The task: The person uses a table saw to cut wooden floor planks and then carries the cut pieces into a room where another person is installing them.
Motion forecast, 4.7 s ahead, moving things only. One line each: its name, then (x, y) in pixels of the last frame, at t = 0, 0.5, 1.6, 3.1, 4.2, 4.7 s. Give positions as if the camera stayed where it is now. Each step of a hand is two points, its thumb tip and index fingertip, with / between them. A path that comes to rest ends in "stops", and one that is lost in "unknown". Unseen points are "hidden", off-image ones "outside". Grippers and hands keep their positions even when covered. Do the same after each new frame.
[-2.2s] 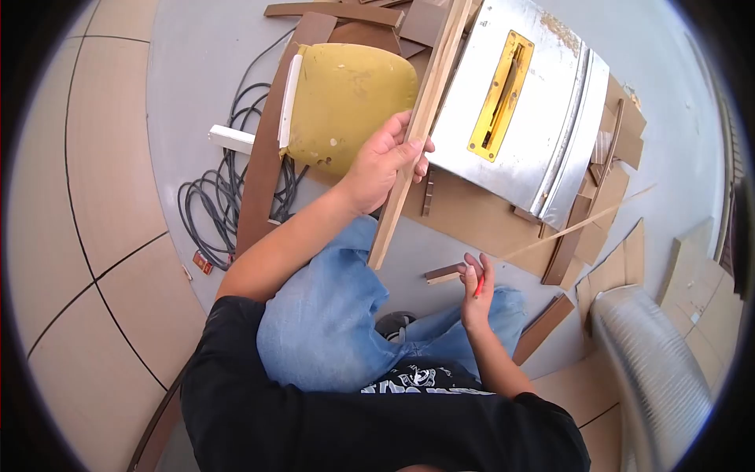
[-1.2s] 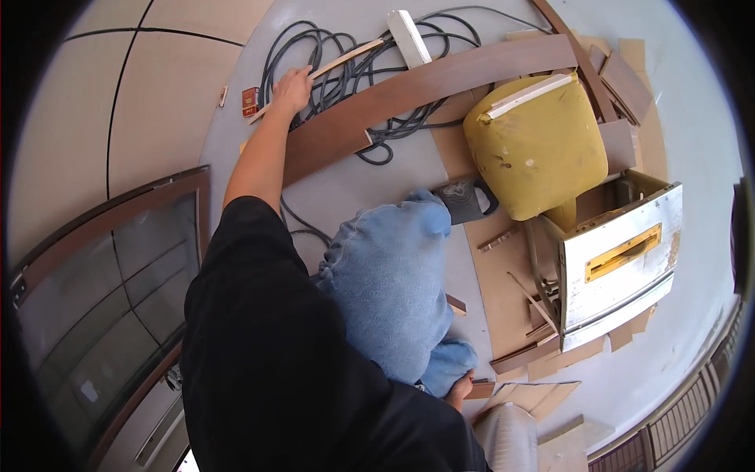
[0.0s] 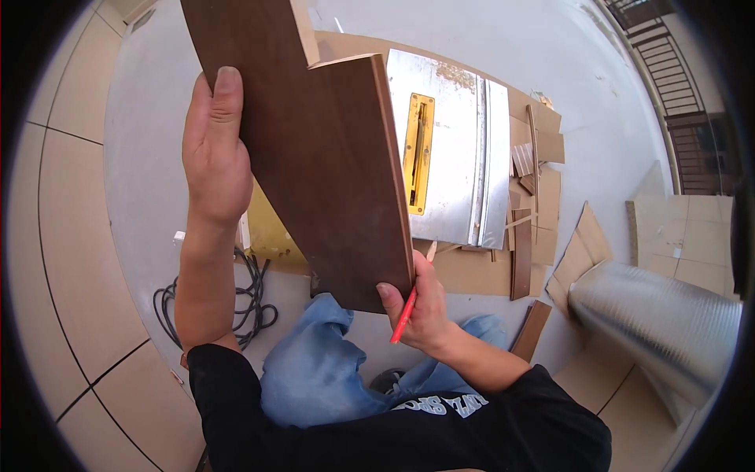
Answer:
notched brown floor plank: (289, 106) (451, 31) (422, 96) (420, 105) (419, 109) (429, 115)
red pencil: (408, 307) (486, 36) (454, 90) (443, 101) (442, 106) (458, 109)
left hand: (214, 70)/(248, 41) (380, 42)/(369, 29) (411, 72)/(400, 54) (409, 79)/(396, 61) (406, 83)/(395, 64) (415, 89)/(403, 71)
right hand: (377, 290)/(399, 248) (470, 33)/(470, 47) (459, 80)/(455, 78) (457, 85)/(455, 84) (457, 89)/(454, 87) (464, 97)/(461, 95)

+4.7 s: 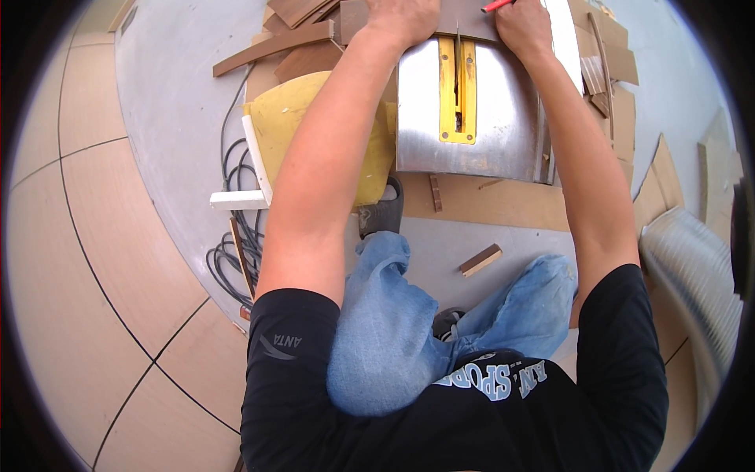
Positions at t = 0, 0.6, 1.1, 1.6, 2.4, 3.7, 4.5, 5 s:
notched brown floor plank: (465, 17) (456, 10) (458, 13) (459, 17) (459, 17) (460, 26) (461, 34) (462, 20)
red pencil: (498, 5) (493, 5) (494, 13) (496, 24) (499, 45) (501, 96) (500, 133) (500, 155)
left hand: outside outside outside (425, 9)/outside (429, 28)/outside (431, 77)/(413, 40) (430, 112)/(415, 72) (432, 135)/(417, 94)
right hand: outside outside outside (494, 6)/(491, 0) (498, 28)/(493, 19) (500, 73)/(500, 61) (502, 107)/(502, 94) (503, 128)/(503, 115)

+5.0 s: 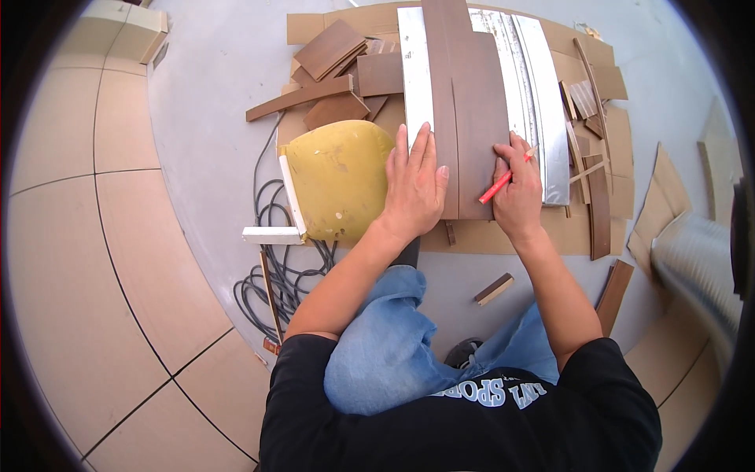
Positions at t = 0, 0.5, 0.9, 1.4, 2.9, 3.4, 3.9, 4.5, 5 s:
notched brown floor plank: (460, 71) (459, 73) (462, 79) (460, 75) (469, 101) (468, 107) (466, 113) (468, 123) (470, 137)
red pencil: (500, 183) (497, 202) (499, 206) (496, 193) (507, 243) (504, 261) (502, 281) (498, 301) (497, 319)
left hand: (443, 169)/(429, 136) (441, 188)/(429, 151) (444, 197)/(430, 158) (438, 147)/(422, 113) (438, 128)/(426, 96) (439, 128)/(426, 96) unknown
right hand: (501, 159)/(500, 148) (500, 175)/(499, 164) (502, 181)/(501, 169) (498, 173)/(499, 162) (498, 221)/(511, 197) (497, 238)/(511, 213) (494, 257)/(511, 231) (492, 278)/(511, 252) (492, 294)/(510, 269)

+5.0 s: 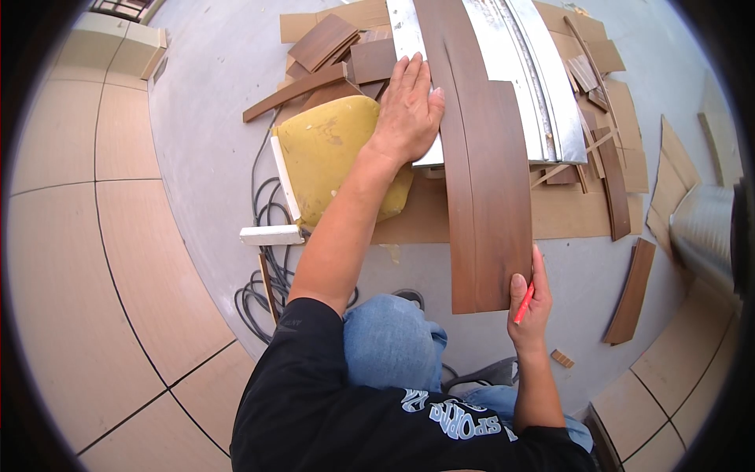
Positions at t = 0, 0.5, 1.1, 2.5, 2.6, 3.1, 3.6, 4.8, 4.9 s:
notched brown floor plank: (472, 97) (475, 109) (474, 125) (477, 154) (476, 154) (483, 169) (482, 180) (487, 223) (484, 224)
red pencil: (524, 303) (521, 320) (518, 338) (534, 303) (533, 286) (537, 272) hidden (528, 332) (524, 334)
right hand: (516, 274)/(533, 245) (515, 294)/(529, 264) (513, 311)/(531, 280) (513, 290)/(520, 261) (507, 275)/(512, 252) (507, 260)/(508, 248) (505, 269)/(505, 255) (503, 324)/(504, 304) (502, 327)/(504, 307)

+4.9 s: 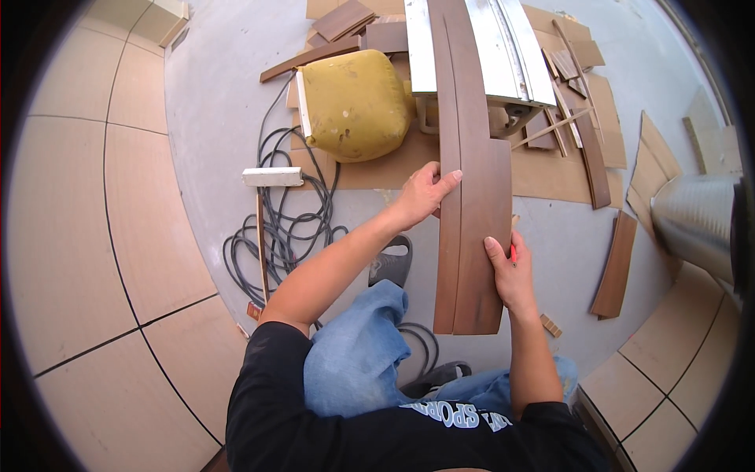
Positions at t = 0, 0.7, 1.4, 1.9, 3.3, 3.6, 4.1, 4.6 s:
notched brown floor plank: (471, 142) (473, 160) (473, 175) (473, 183) (473, 208) (471, 214) (473, 226) (471, 237)
red pencil: (513, 250) (513, 281) (511, 301) (509, 317) (500, 352) (497, 361) (497, 369) (492, 378)
left hand: (462, 171)/(457, 179) (466, 161)/(460, 171) (462, 133)/(456, 143) (465, 150)/(459, 158) (461, 139)/(458, 153) (464, 146)/(460, 159) (467, 158)/(461, 171) (466, 171)/(460, 183)
right hand: (491, 237)/(492, 226) (490, 265)/(493, 252) (487, 286)/(492, 270) (486, 301)/(493, 286) (478, 337)/(486, 321) (476, 346)/(485, 327) (476, 354)/(484, 338) (473, 363)/(482, 347)

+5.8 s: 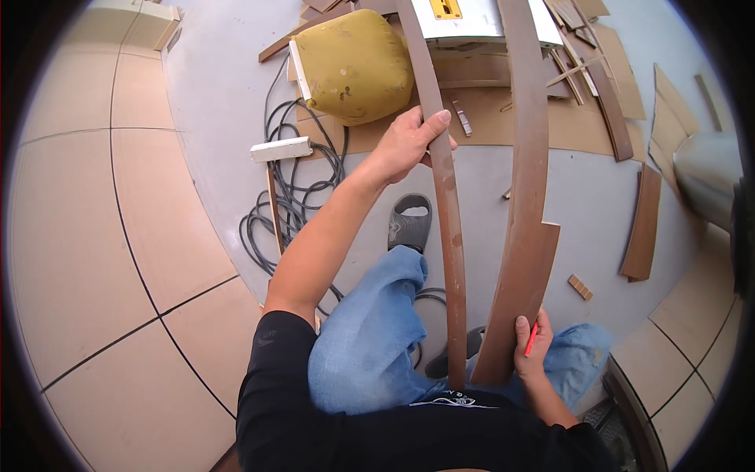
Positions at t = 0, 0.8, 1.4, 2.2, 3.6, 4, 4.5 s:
short narrow wood strip: (275, 215) (275, 215) (265, 219) (311, 179) (280, 175) (286, 174) (283, 163)
notched brown floor plank: (528, 195) (542, 149) stops
long narrow wood strip: (446, 183) (396, 168) (432, 184) (481, 189) (465, 236) (401, 248) (403, 245)
red pencil: (532, 339) (448, 214) (550, 288) (585, 328) (571, 357) (568, 365) (569, 366)
left hand: (443, 111)/(442, 128) (360, 152)/(374, 147) (277, 254)/(284, 254) (273, 251)/(274, 246) (257, 184)/(266, 166) (254, 181)/(266, 165) (245, 170)/(257, 158)
right hand: (522, 314)/(525, 300) (422, 213)/(425, 197) (525, 287)/(529, 257) (567, 320)/(575, 297) (554, 353)/(558, 330) (551, 359)/(555, 336) (551, 367)/(557, 343)

